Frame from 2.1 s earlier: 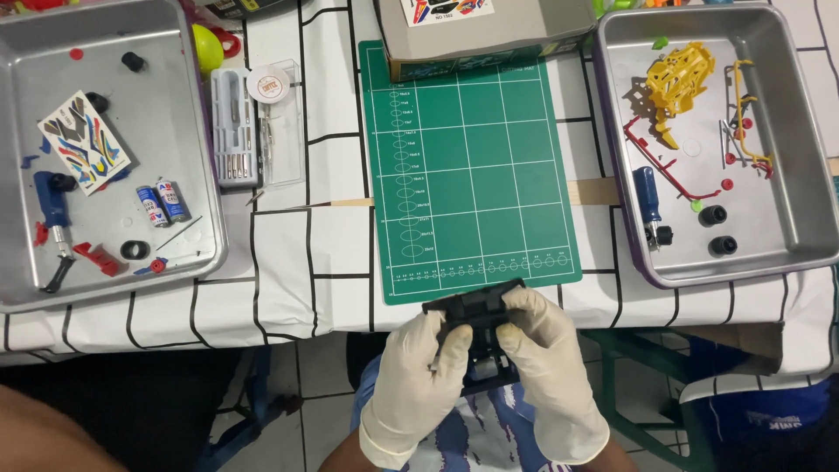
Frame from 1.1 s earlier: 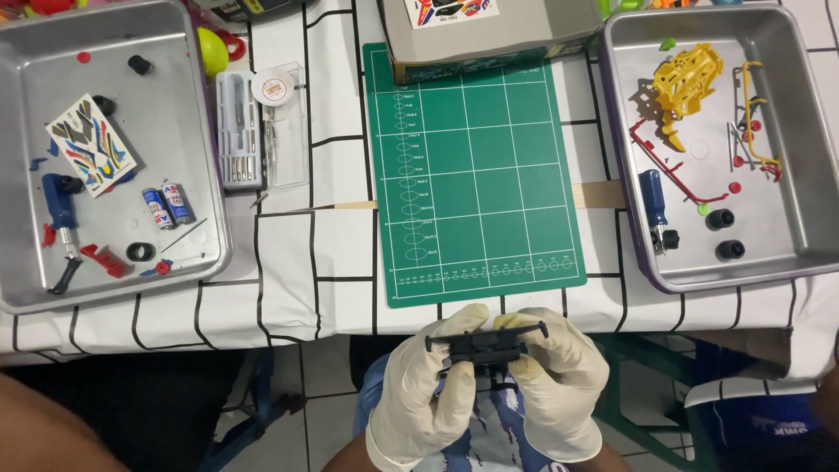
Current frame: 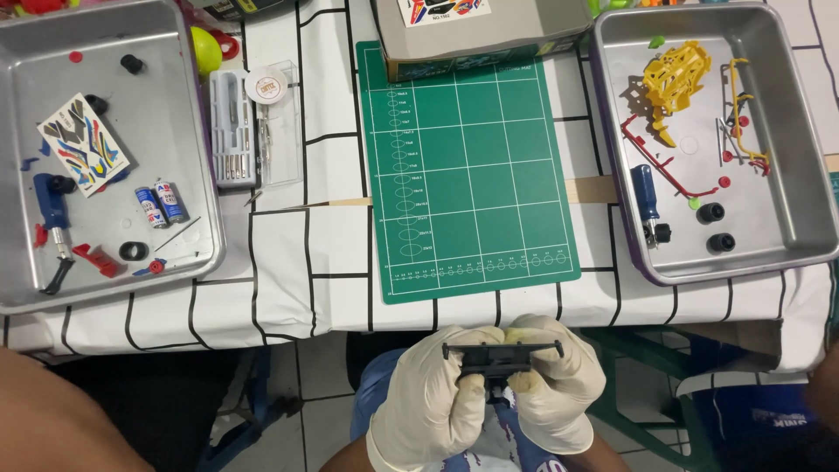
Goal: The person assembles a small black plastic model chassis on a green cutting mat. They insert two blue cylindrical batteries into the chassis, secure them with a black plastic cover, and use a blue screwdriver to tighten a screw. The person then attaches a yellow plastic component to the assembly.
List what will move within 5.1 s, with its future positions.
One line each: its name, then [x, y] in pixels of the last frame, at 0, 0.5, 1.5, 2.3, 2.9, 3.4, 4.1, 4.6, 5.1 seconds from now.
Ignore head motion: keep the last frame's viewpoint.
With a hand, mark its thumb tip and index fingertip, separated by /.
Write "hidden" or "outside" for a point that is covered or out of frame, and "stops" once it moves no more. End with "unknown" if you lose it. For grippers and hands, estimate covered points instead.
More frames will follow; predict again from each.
black plastic model chassis: [499, 361] [501, 358] [513, 378] [508, 362] [500, 366] [495, 362] [497, 365] [502, 367] [486, 353]
left hand: [478, 376]/[493, 341] [486, 370]/[492, 333] [503, 386]/[498, 352] [498, 370]/[496, 349] [487, 379]/[494, 353] [481, 370]/[483, 341] [493, 386]/[484, 332] [492, 378]/[492, 349] [480, 361]/[488, 338]
right hand: [514, 371]/[517, 350] [522, 363]/[523, 345] [520, 385]/[522, 365] [529, 368]/[521, 353] [518, 371]/[511, 354] [515, 374]/[506, 353] [519, 369]/[517, 358] [522, 376]/[520, 368] [503, 358]/[495, 347]

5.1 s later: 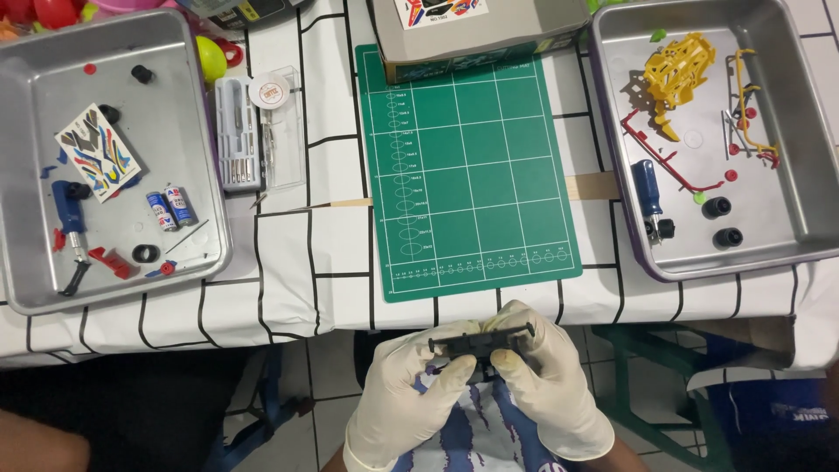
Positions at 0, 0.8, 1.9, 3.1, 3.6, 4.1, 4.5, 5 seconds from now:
black plastic model chassis: [481, 350] [449, 364] [467, 342] [470, 368] [474, 361] [472, 349] [471, 353] [466, 367]
left hand: [474, 358]/[483, 335] [449, 309]/[468, 308] [457, 343]/[457, 335] [447, 322]/[416, 351] [453, 326]/[444, 348] [446, 305]/[433, 327] [449, 314]/[423, 344] [454, 324]/[423, 353]
right hand: [498, 355]/[492, 344] [489, 343]/[489, 318] [478, 339]/[479, 327] [485, 320]/[487, 307] [485, 326]/[482, 309] [491, 307]/[493, 286] [487, 308]/[493, 290] [500, 326]/[520, 284]

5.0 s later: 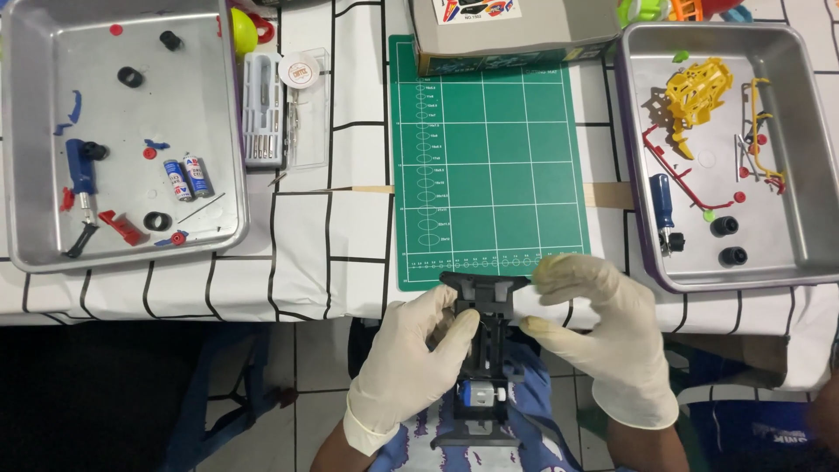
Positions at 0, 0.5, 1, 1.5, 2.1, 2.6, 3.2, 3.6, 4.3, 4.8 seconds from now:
black plastic model chassis: [484, 357] [494, 362] [496, 362] [488, 337] [479, 347] [486, 323] [484, 339] [487, 345] [500, 341] [506, 348]
left hand: [474, 314]/[441, 339] [487, 322]/[446, 345] [491, 323]/[462, 347] [478, 324]/[460, 338] [467, 310]/[436, 335] [477, 315]/[458, 295] [477, 328]/[483, 300] [497, 352]/[496, 326] [511, 354]/[494, 321] [515, 363]/[494, 332]
right hand: [518, 319]/[543, 279] [519, 334]/[508, 288] [524, 331]/[514, 291] [506, 335]/[509, 320] [503, 319]/[513, 283] [512, 300]/[513, 289] [505, 315]/[509, 293] [503, 329]/[514, 309] [522, 332]/[531, 327] [527, 340]/[532, 335]

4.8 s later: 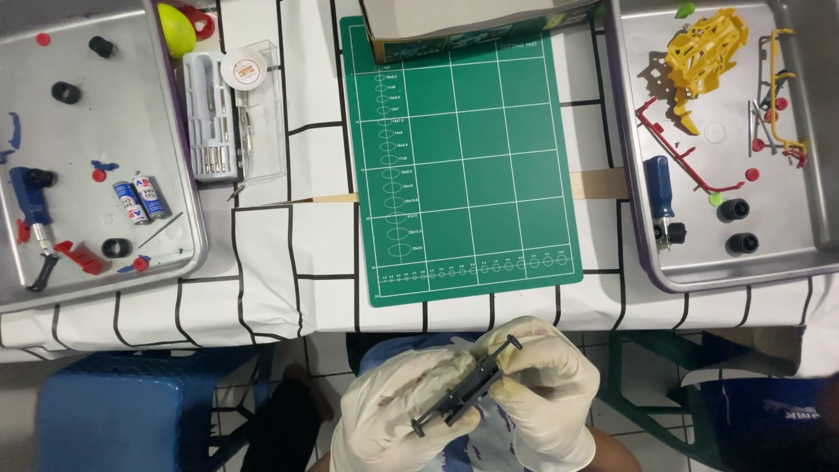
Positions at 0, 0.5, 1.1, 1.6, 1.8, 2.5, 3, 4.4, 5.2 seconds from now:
black plastic model chassis: [469, 387] [453, 397] [445, 422] [463, 404] [456, 380] [465, 366] [454, 364] [434, 248] [445, 235]
left hand: [481, 401]/[457, 368] [469, 419]/[447, 378] [463, 430]/[438, 407] [438, 429]/[440, 387] [421, 396]/[440, 364] [439, 375]/[450, 340] [430, 350]/[423, 384] [411, 215]/[389, 265] [406, 274]/[394, 247]
right hand: [492, 379]/[499, 371] [481, 390]/[496, 384] [465, 418]/[473, 386] [482, 416]/[491, 384] [467, 398]/[478, 367] [482, 368]/[484, 348] [515, 353]/[500, 310] [743, 240]/[749, 223] [831, 117]/[796, 123]

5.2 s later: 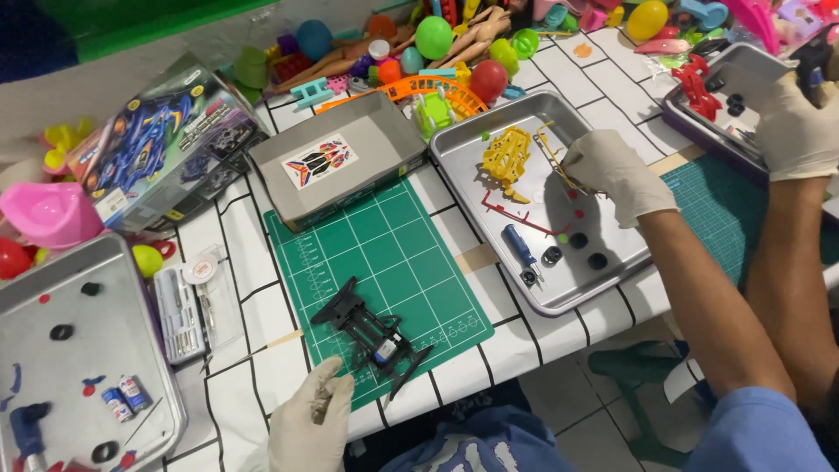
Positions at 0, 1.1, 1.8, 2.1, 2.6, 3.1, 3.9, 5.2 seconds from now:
left hand: [347, 378]/[337, 361] [354, 415]/[346, 389] [355, 351]/[344, 334] [355, 342]/[343, 326] [355, 357]/[339, 338] stops
right hand: [587, 173]/[574, 181] [582, 155]/[556, 140] [367, 328]/[350, 304] [364, 333]/[340, 314] [369, 329]/[356, 325] [368, 332]/[354, 330] [384, 327]/[369, 329] [387, 326]/[370, 317]

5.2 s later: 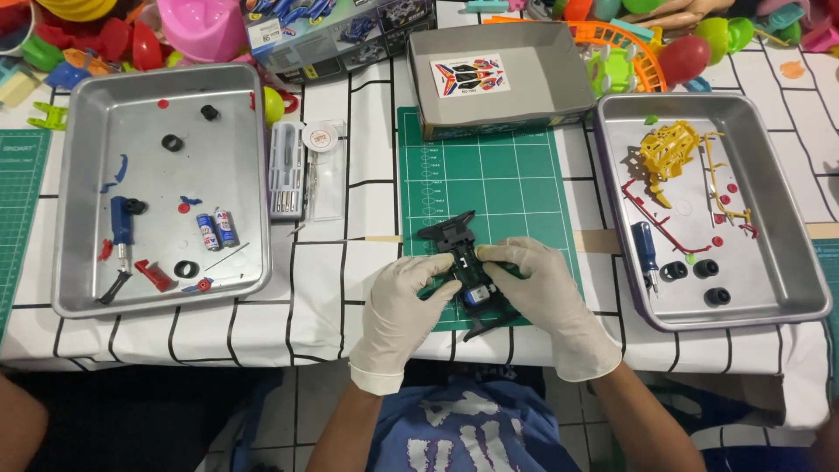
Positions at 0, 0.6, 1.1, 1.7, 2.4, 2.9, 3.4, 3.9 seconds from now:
black plastic model chassis: [468, 274] [469, 276] [467, 277] [467, 276] [517, 298] [495, 267] stops
left hand: [459, 283]/[451, 262] [455, 282]/[455, 266] [454, 284]/[449, 266] [454, 282]/[445, 263] [508, 332]/[491, 252] [481, 310]/[453, 230] [467, 319]/[433, 239] [467, 321]/[442, 247]
right hand: [488, 269]/[476, 254] [491, 267]/[473, 259] [497, 277]/[464, 267] [532, 261]/[502, 249] [686, 289]/[690, 269] [660, 281]/[665, 266] [703, 212]/[695, 210] [719, 215]/[699, 212]

